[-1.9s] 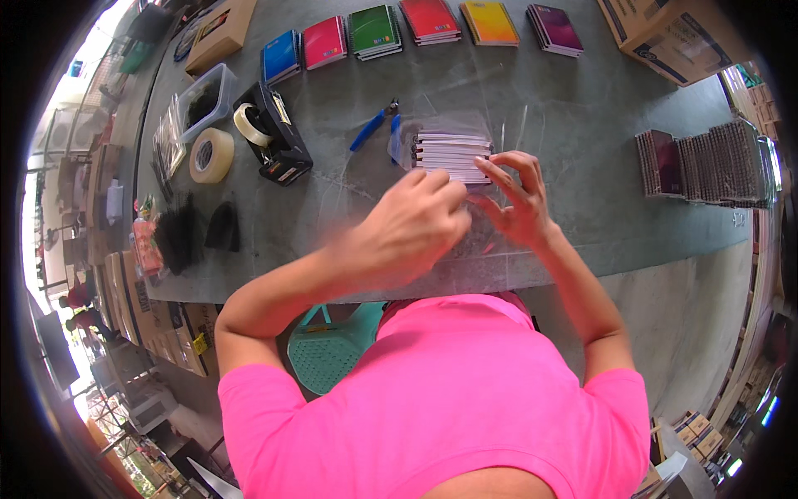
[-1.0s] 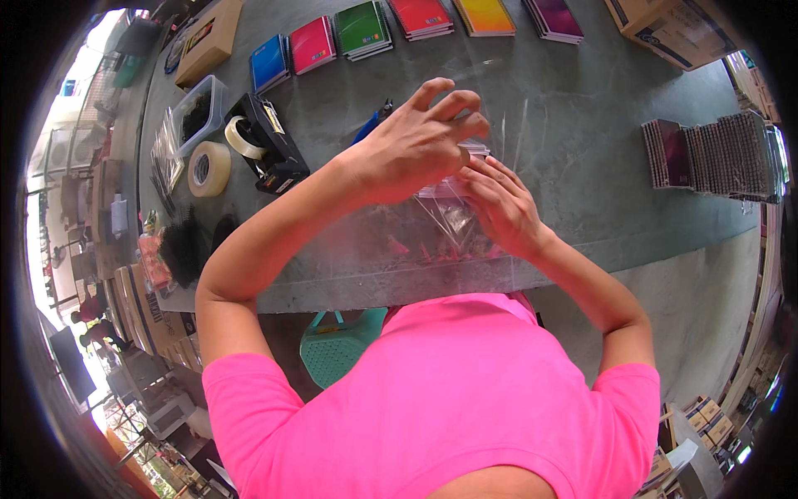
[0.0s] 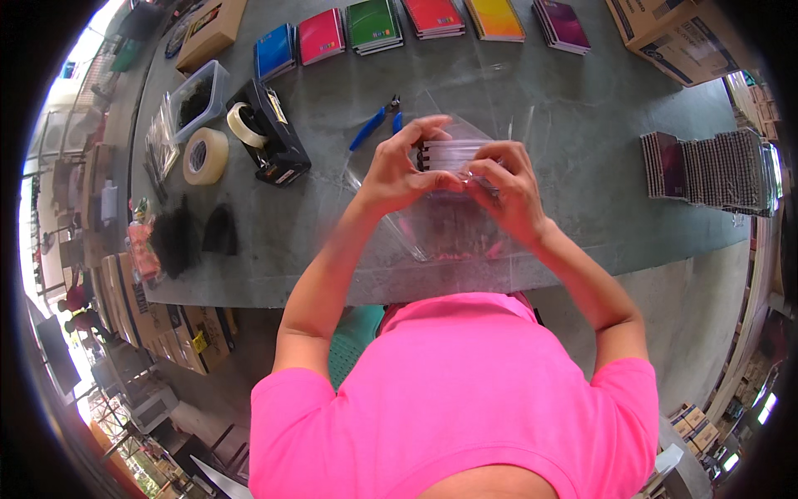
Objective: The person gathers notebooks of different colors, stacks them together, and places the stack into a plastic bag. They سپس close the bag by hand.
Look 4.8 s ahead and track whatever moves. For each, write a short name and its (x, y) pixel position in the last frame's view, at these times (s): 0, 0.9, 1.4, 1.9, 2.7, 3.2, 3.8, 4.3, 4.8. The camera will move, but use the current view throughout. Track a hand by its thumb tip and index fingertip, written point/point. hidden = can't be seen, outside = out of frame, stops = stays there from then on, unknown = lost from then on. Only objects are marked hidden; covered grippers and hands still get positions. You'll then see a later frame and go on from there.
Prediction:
plastic-wrapped notebook bundle: (454, 158) (450, 170) (444, 179) (448, 176) (452, 172) (486, 162) (672, 184) (693, 166) (684, 158)
clear plastic wrapping sheet: hidden (418, 228) (418, 228) (418, 228) (418, 228) (418, 228) (499, 170) (492, 162) (479, 180)
left hand: (458, 185)/(442, 125) (442, 203)/(449, 186) (254, 143)/(259, 151) (270, 186)/(269, 190) (439, 202)/(415, 194) (468, 187)/(494, 131) (638, 188)/(669, 159) (666, 172)/(685, 135) (650, 176)/(679, 179)
right hand: (462, 182)/(468, 162) (475, 200)/(459, 168) (472, 187)/(443, 167) (471, 185)/(446, 156) (460, 161)/(457, 130) (479, 182)/(478, 167) (472, 176)/(466, 155) (469, 188)/(463, 157) (450, 200)/(449, 162)

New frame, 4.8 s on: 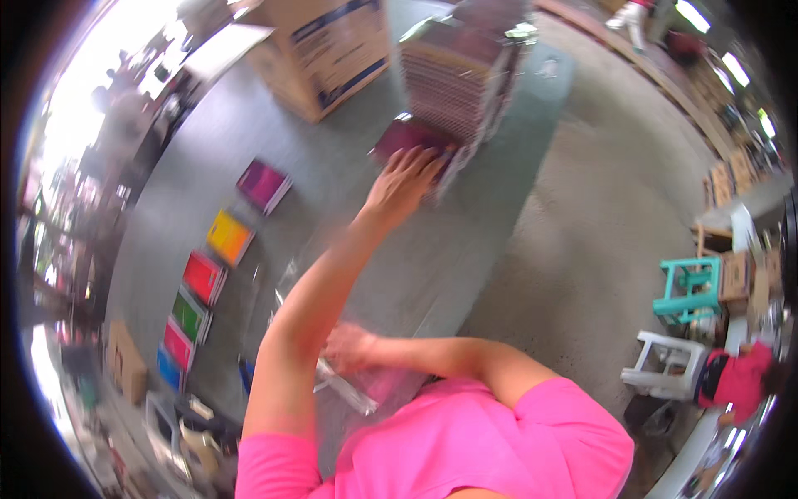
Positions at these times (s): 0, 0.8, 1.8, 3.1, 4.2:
stack of multicolored spiral notebooks: hidden hidden hidden (249, 325) (276, 321)
clear plastic wrapping sheet: (327, 349) (323, 350) (344, 353) stops
left hand: (424, 189)/(442, 157) (265, 405)/(262, 401) (198, 351)/(196, 354) (174, 341)/(174, 340) (224, 282)/(222, 269)
right hand: (330, 374)/(306, 352) (313, 373)/(302, 352) (196, 467)/(207, 477) (238, 303)/(241, 318) (266, 303)/(267, 309)

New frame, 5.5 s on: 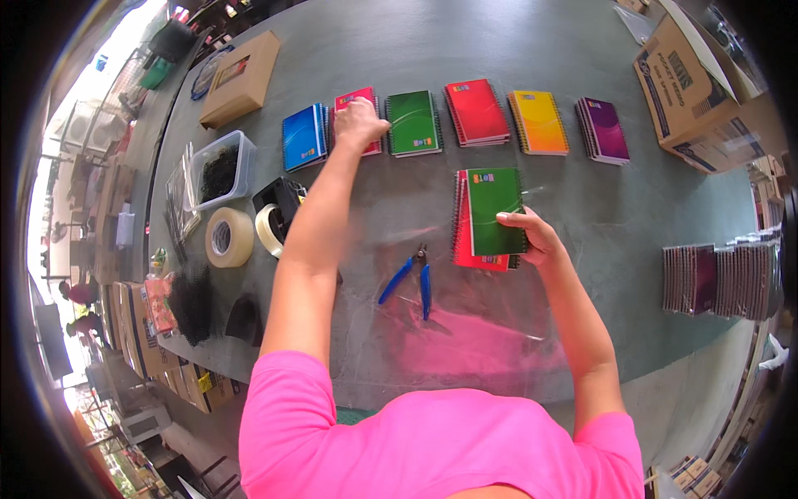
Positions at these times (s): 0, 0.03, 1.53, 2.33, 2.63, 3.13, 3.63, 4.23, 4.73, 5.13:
stack of multicolored spiral notebooks: (490, 217) (492, 216) (619, 195) (626, 242) (611, 241) (629, 241) (630, 257) (552, 318) (510, 320) (493, 327)
clear plastic wrapping sheet: (471, 299) (471, 299) (471, 299) (471, 299) (471, 299) (471, 299) (471, 299) (471, 299) (466, 284) (471, 298)
blue-handled cutting pliers: (413, 277) (413, 277) (413, 277) (413, 277) (413, 277) (413, 277) (413, 277) (413, 277) (350, 300) (351, 308)
left hand: (378, 113)/(355, 107) (379, 108)/(360, 101) (591, 207)/(595, 150) (624, 163)/(642, 165) (563, 149)/(574, 142) (636, 237)/(631, 225) (628, 183)/(628, 176) (518, 321)/(535, 265) (404, 326)/(400, 304) (494, 336)/(471, 272)
right hand: (500, 215)/(488, 208) (504, 213)/(491, 206) (602, 212)/(614, 181) (653, 234)/(623, 222) (621, 239)/(606, 227) (640, 237)/(622, 221) (646, 254)/(630, 238) (614, 303)/(592, 225) (501, 335)/(525, 284) (502, 348)/(533, 258)

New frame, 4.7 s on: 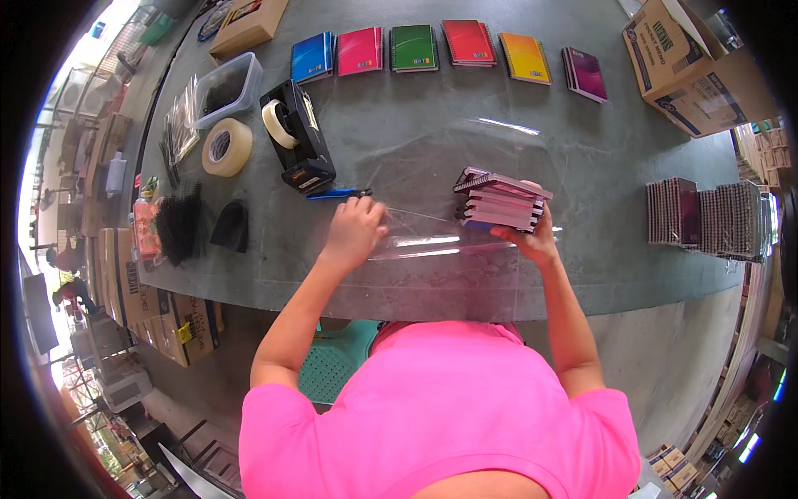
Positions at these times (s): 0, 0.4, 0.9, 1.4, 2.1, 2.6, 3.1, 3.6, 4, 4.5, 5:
stack of multicolored spiral notebooks: (501, 205) (489, 194) (502, 184) (501, 199) (444, 217) (498, 181) (499, 182) (495, 176) stops
clear plastic wrapping sheet: (455, 200) (461, 196) (461, 196) (461, 196) (475, 186) (484, 192) (488, 188) (485, 185) (485, 190) (493, 185) (486, 186)
left hand: (393, 233)/(390, 209) (486, 229)/(463, 160) (496, 231)/(455, 160) (494, 231)/(467, 185) (431, 232)/(419, 208) (489, 192)/(471, 177) (492, 192)/(459, 182) (431, 219)/(430, 215) (495, 264)/(496, 255) (525, 245)/(519, 242) (479, 247)/(468, 238)
right hand: (492, 234)/(513, 186) (495, 229)/(520, 149) (483, 233)/(509, 163) (467, 232)/(506, 182) (507, 202)/(523, 166) (528, 191)/(548, 168) (547, 204)/(553, 199) (562, 197)/(566, 192) (548, 241)/(548, 245) (569, 226)/(560, 232) (527, 220)/(530, 231)

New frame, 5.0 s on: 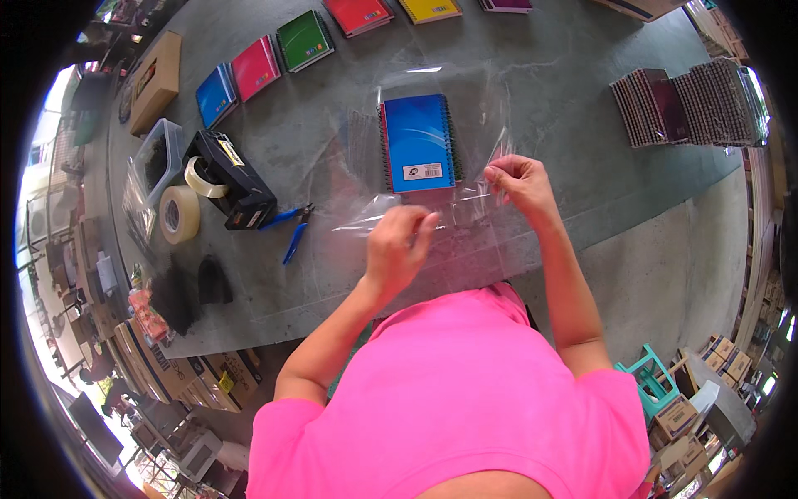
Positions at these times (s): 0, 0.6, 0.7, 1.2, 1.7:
left hand: (436, 218)/(423, 212) (479, 182)/(472, 161) (485, 183)/(479, 163) (420, 130)/(401, 115) (469, 149)/(458, 124)
right hand: (483, 168)/(491, 177) (519, 140)/(516, 153) (496, 129)/(499, 146) (469, 153)/(479, 147) (523, 116)/(521, 118)

